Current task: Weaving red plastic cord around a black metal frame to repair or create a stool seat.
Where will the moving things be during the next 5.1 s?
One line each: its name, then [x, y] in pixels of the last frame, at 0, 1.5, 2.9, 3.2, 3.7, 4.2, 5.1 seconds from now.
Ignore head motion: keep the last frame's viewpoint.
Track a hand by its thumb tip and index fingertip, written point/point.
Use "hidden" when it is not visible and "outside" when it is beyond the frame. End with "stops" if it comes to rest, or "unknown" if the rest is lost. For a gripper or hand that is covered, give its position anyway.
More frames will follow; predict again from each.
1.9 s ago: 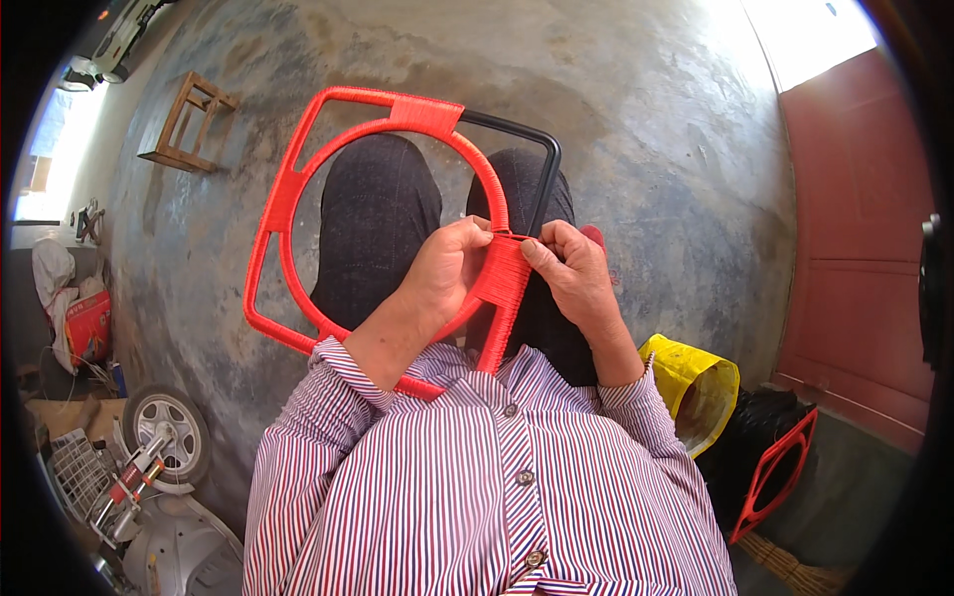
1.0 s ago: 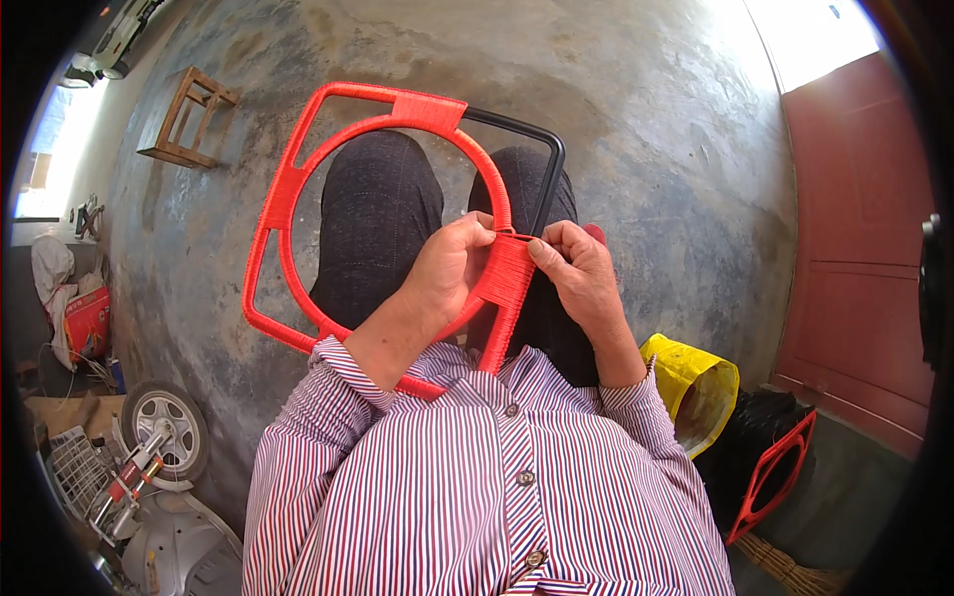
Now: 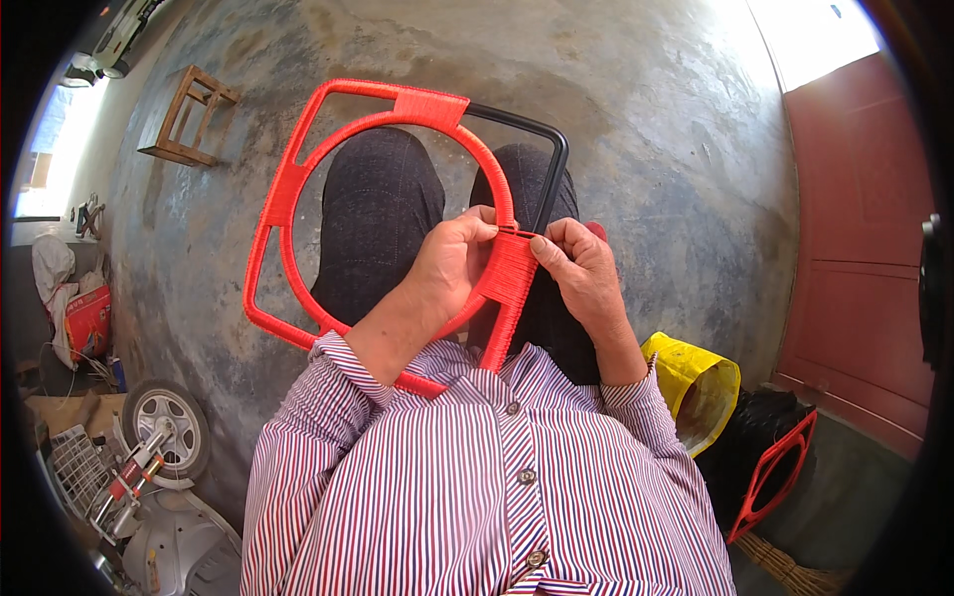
red plastic cord strand: [520, 232] [537, 240] [547, 249] [530, 275] [545, 314] [513, 222] [521, 204]
left hand: [495, 226]/[508, 218] [497, 229]/[512, 220] [498, 231]/[515, 223] [539, 248]/[521, 222] [469, 195]/[512, 220] [476, 206]/[513, 223] [493, 216]/[507, 214]
right hand: [535, 242]/[543, 250] [566, 248]/[565, 239] [563, 266]/[562, 263] [523, 317]/[523, 322] [542, 283]/[546, 277] [545, 235]/[538, 232] [546, 234]/[539, 226]

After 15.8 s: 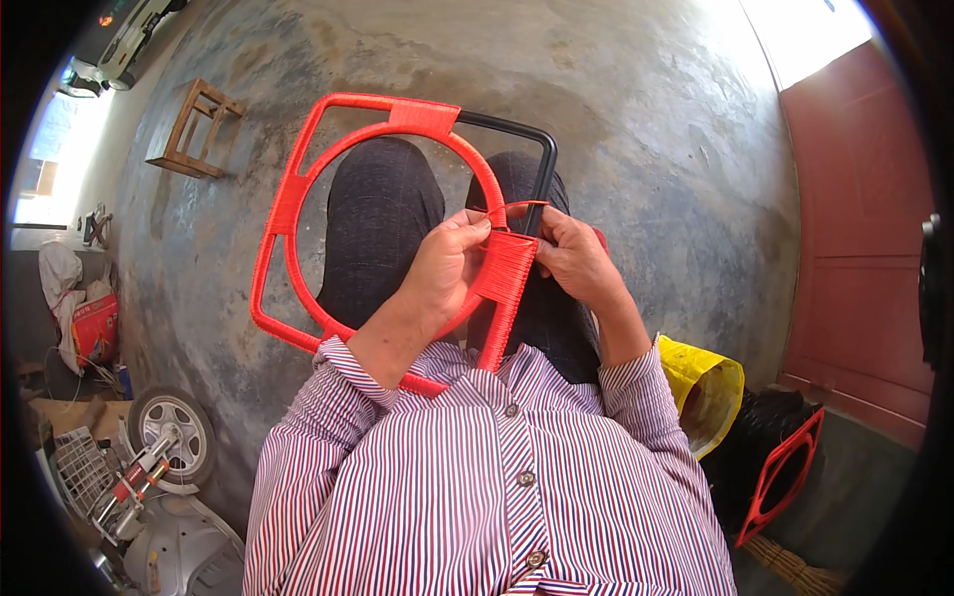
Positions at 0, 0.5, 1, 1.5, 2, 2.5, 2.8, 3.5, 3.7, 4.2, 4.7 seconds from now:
right hand: [521, 240]/[514, 227] [527, 239]/[521, 236] [529, 239]/[523, 237] [532, 235]/[527, 235] [532, 235]/[528, 236] [533, 233]/[529, 234] [533, 232]/[529, 233] [544, 228]/[538, 226] stops

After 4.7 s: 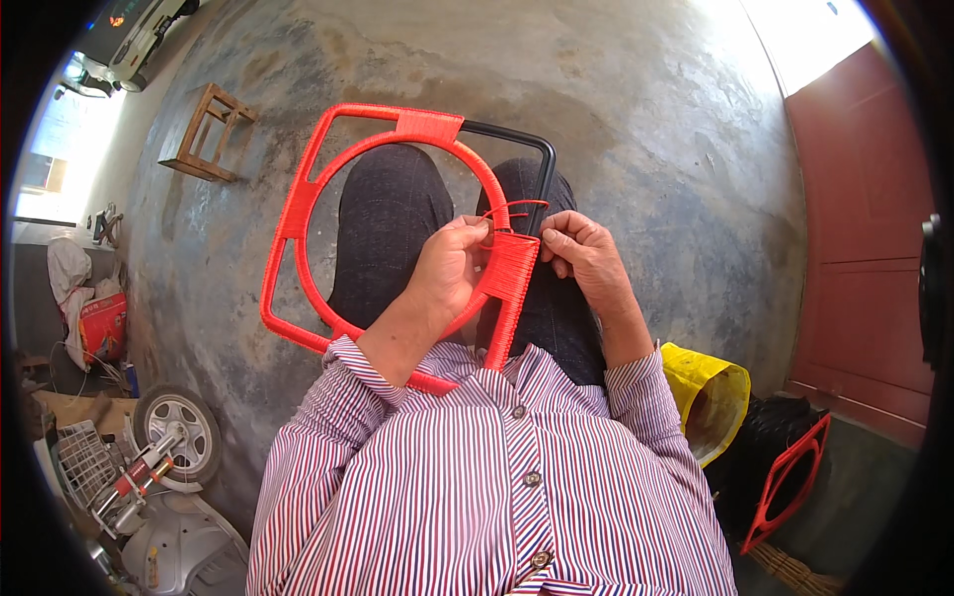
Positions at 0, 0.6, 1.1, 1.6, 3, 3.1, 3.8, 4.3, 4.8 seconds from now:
left hand: [484, 224]/[496, 219] [487, 226]/[500, 221] [493, 227]/[510, 223] [490, 226]/[510, 223] [496, 226]/[517, 220] [495, 226]/[517, 221] [495, 226]/[518, 222] [493, 225]/[514, 217] [491, 225]/[507, 217]
right hand: [548, 230]/[541, 231] [543, 232]/[536, 233] [541, 236]/[534, 236] [540, 237]/[532, 235] [525, 232]/[519, 232] [527, 233]/[521, 233] [525, 232]/[521, 231] [538, 232]/[533, 234] [554, 220]/[548, 228]

